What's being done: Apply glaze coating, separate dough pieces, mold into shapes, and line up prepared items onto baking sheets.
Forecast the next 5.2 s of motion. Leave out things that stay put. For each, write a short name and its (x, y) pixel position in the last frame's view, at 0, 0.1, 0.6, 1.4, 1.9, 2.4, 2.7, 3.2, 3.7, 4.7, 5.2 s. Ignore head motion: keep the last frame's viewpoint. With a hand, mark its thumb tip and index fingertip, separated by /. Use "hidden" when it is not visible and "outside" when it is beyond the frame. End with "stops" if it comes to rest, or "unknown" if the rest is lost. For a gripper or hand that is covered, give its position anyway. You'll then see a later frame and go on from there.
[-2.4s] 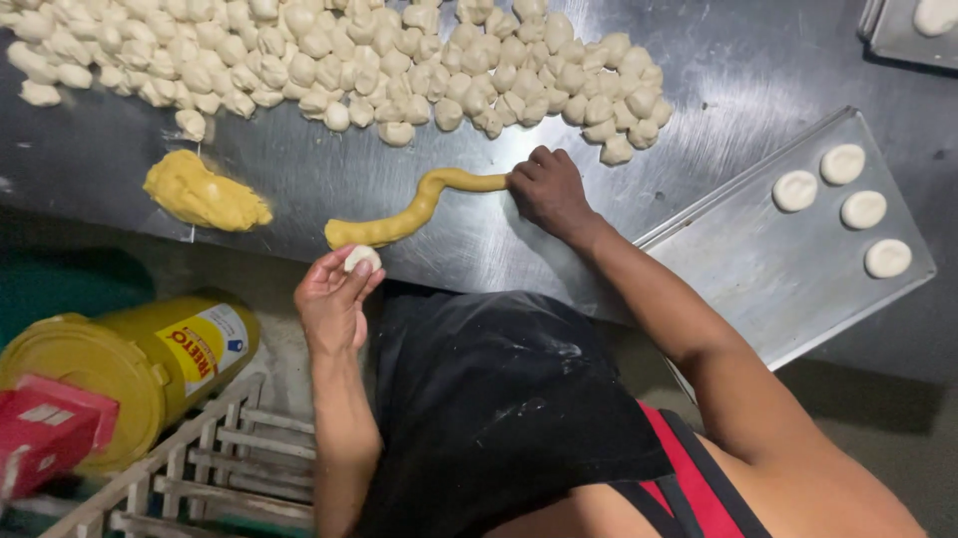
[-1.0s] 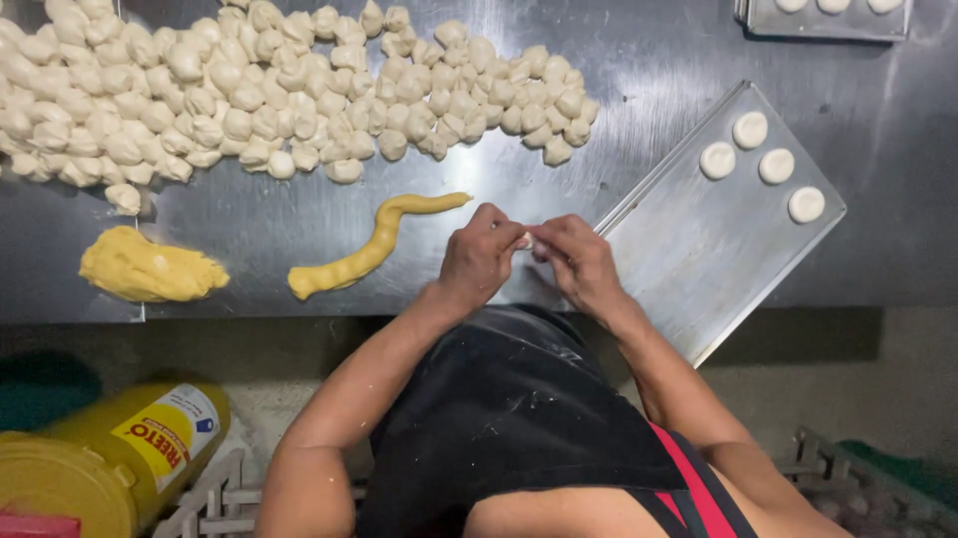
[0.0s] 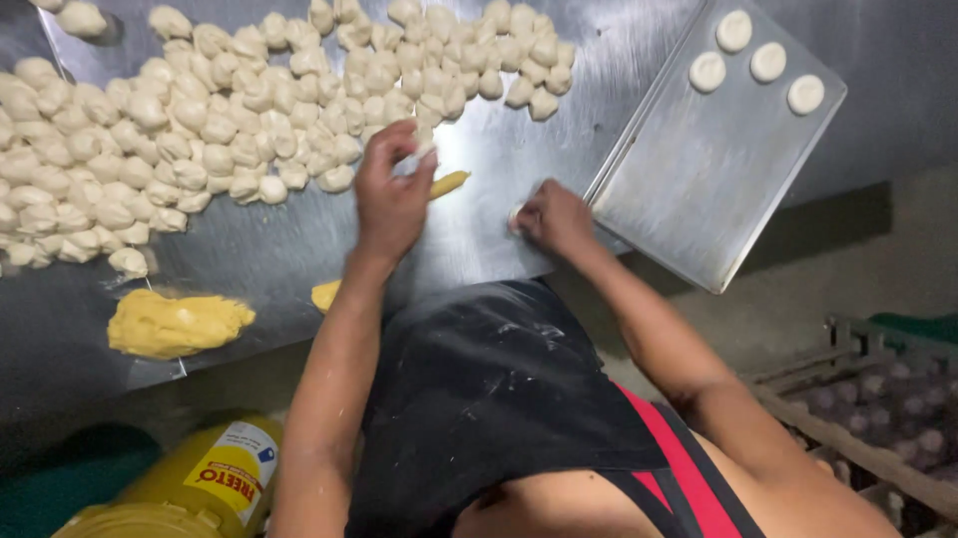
yellow dough rope: (446, 184) (446, 184) (446, 184) (446, 184) (368, 235) (360, 233) stops
white dough piece: (518, 218) (520, 222) (523, 228) (716, 139) (730, 124) stops
white dough piece: (419, 146) (364, 208) (330, 264) (377, 269) (375, 299) (322, 262) (364, 167) (401, 204) (480, 238) (492, 217) (476, 232)
white dough piece: hidden hidden hidden hidden hidden hidden hidden hidden hidden (313, 227) (360, 231)
small yellow filling piece: hidden hidden hidden hidden hidden (427, 181) (375, 175) hidden hidden hidden hidden
left hand: (434, 155)/(413, 148) (383, 211)/(361, 209) (353, 263)/(332, 246) (378, 266)/(365, 250) (377, 296)/(357, 283) (319, 255)/(315, 246) (376, 192)/(365, 150) (404, 194)/(403, 179) (465, 232)/(474, 201) (326, 236)/(306, 232) (371, 242)/(351, 228)
right hand: (516, 216)/(523, 215) (516, 179)/(518, 177) (522, 207)/(525, 167) (693, 146)/(710, 133) (437, 189)/(430, 166) (423, 191)/(420, 172) (391, 183)/(384, 159) (421, 212)/(391, 173) (478, 244)/(477, 230) (461, 176)/(474, 129) (483, 238)/(478, 210)

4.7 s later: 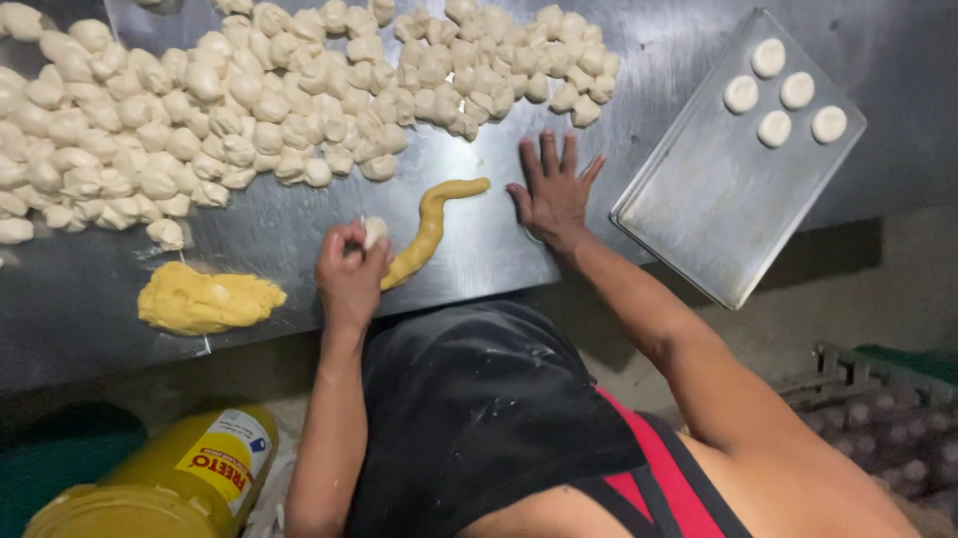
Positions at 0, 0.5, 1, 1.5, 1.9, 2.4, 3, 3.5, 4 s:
yellow dough rope: (430, 227) (430, 227) (430, 227) (430, 227) (395, 259) (383, 267) stops
white dough piece: (539, 227) (520, 242) (791, 183) stops
white dough piece: (373, 232) (461, 239) (655, 237) (560, 282) (378, 392) (220, 353) (456, 334) (591, 265) (526, 270)
left hand: (384, 241)/(366, 236) (436, 247)/(416, 233) (506, 240)/(493, 221) (465, 262)/(438, 241) (370, 338)/(345, 327) (382, 252)/(376, 227) (494, 224)/(492, 211) (522, 250)/(530, 209) (459, 232)/(449, 204)
right hand: (510, 186)/(527, 142) (527, 247)/(523, 220) (777, 190)/(803, 173) (557, 184)/(559, 168) (440, 201)/(437, 193) (424, 239)/(413, 217) (518, 260)/(498, 212) (544, 248)/(537, 236) (511, 264)/(503, 250)

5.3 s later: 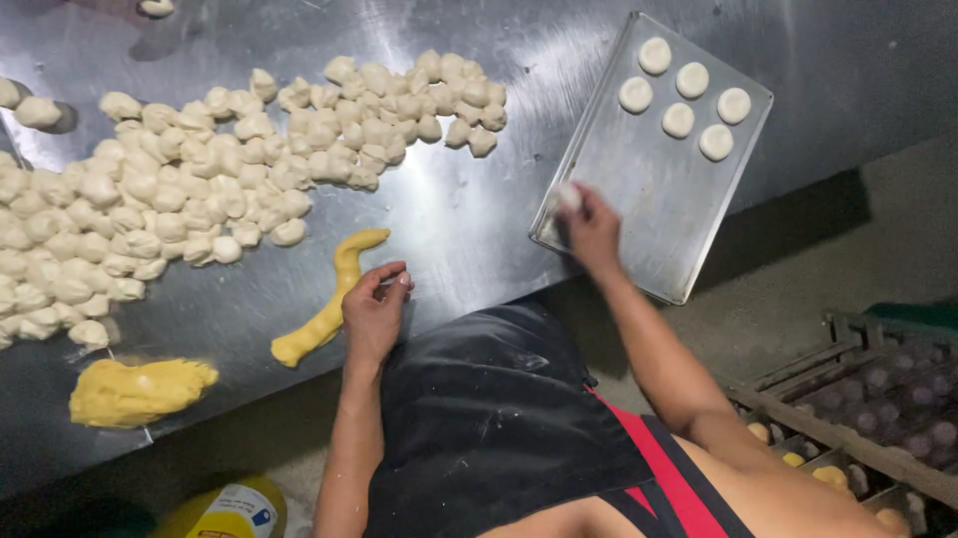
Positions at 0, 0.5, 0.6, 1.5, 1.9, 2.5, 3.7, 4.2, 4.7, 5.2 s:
yellow dough rope: (341, 294) (341, 294) (341, 294) (341, 294) (341, 294) (301, 318) (324, 287) (298, 286) (302, 273) (318, 279)
yellow dough lump: (138, 392) (138, 392) (138, 392) outside (200, 57) stops
white dough piece: (567, 199) (595, 135) (596, 128) (594, 145) stops
white dough piece: hidden hidden hidden hidden hidden hidden hidden (406, 257) (338, 352) (281, 321)
left hand: (406, 277)/(403, 266) (385, 302)/(375, 292) (339, 320)/(324, 310) (12, 310)/outside (248, 121)/(176, 61) (344, 343)/(283, 317) (268, 322)/(231, 295) (405, 243)/(409, 229) (350, 348)/(335, 338) (304, 313)/(294, 300)
right hand: (564, 205)/(570, 183) (573, 159)/(594, 127) (565, 154)/(582, 125) (467, 256)/(465, 239) (424, 276)/(420, 260) (308, 311)/(269, 288) (396, 251)/(392, 229) (432, 245)/(420, 219) (398, 233)/(386, 216) (428, 222)/(423, 205)

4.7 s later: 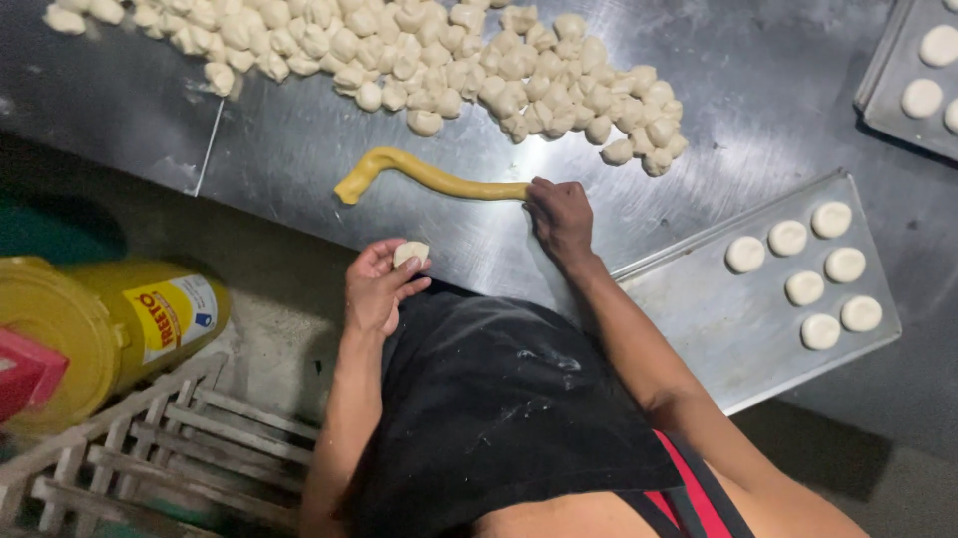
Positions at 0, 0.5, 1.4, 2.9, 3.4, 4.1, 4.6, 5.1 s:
yellow dough rope: (427, 175) (435, 189) (435, 189) (435, 189) (435, 189) (435, 189) (417, 185) (291, 146)
white dough piece: (410, 257) (397, 199) (486, 222) (546, 273) (567, 297) (727, 315) stops
white dough piece: hidden hidden hidden (376, 184) (438, 205) (484, 265) (372, 263) (430, 185)
left hand: (416, 261)/(406, 244) (405, 206)/(404, 189) (494, 221)/(499, 211) (379, 205)/(375, 190) (427, 218)/(438, 190) (460, 259)/(461, 241) (370, 267)/(368, 250) (461, 215)/(473, 190)
right hand: (525, 206)/(532, 187) (554, 217)/(561, 201) (494, 241)/(493, 201) (558, 228)/(599, 202) (576, 309)/(580, 292) (640, 275)/(649, 264) (514, 214)/(513, 205) (476, 218)/(479, 201)

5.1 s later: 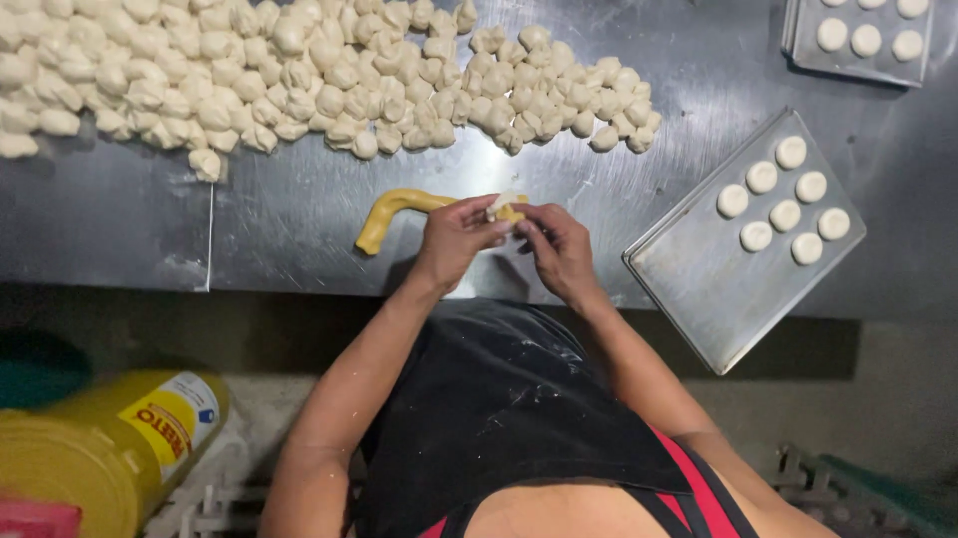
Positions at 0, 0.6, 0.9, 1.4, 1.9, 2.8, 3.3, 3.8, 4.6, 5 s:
white dough piece: (503, 208) (528, 227) (543, 229) (532, 257) (547, 251) (551, 257) (772, 290) (767, 274) stops
white dough piece: hidden hidden hidden hidden hidden (368, 219) (478, 225) (434, 271) (368, 208) (407, 222)
small yellow filling piece: (510, 214) (529, 230) (545, 230) hidden hidden hidden hidden hidden hidden hidden
small yellow filling piece: hidden hidden hidden hidden hidden hidden hidden hidden (487, 203) (432, 223)
left hand: (504, 226)/(504, 199) (523, 226)/(526, 208) (534, 220)/(534, 213) (520, 248)/(525, 221) (366, 117)/(364, 105) (386, 233)/(368, 209) (468, 233)/(461, 212) (432, 275)/(420, 256) (384, 207)/(382, 199) (419, 233)/(432, 204)
right hand: (521, 224)/(517, 207) (541, 225)/(542, 214) (551, 248)/(543, 203) (541, 260)/(531, 242) (553, 246)/(555, 236) (554, 242)/(562, 209) (756, 295)/(772, 284) (560, 214)/(565, 201) (487, 221)/(487, 192) (437, 232)/(446, 192)

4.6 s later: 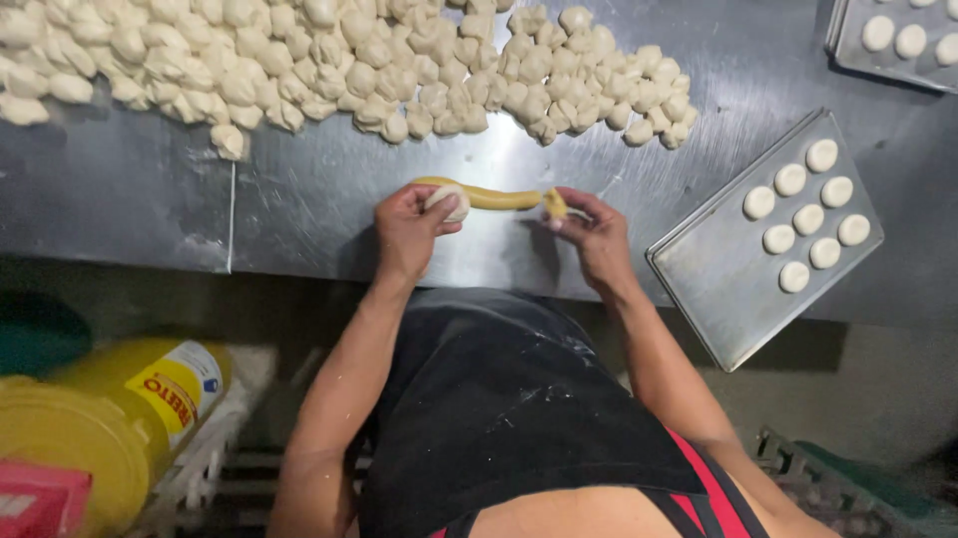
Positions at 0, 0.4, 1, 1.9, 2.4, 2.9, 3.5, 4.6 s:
white dough piece: (448, 203) (496, 224) (562, 227) (585, 269) (579, 258) (636, 280) (734, 245) (734, 245)
white dough piece: hidden hidden hidden hidden (373, 203) (422, 242) (494, 269) (500, 231)
small yellow filling piece: (555, 205) (508, 223) hidden hidden hidden hidden hidden hidden
left hand: (454, 202)/(451, 193) (494, 231)/(505, 203) (554, 236)/(564, 206) (470, 150)/(468, 144) (385, 208)/(365, 202) (426, 247)/(419, 223) (502, 275)/(492, 257) (502, 249)/(503, 218)
right hand: (554, 222)/(555, 194) (515, 232)/(524, 193) (572, 225)/(575, 215) (588, 265)/(588, 261) (572, 201)/(606, 168) (640, 287)/(645, 272) (696, 232)/(713, 217) (519, 247)/(521, 227)

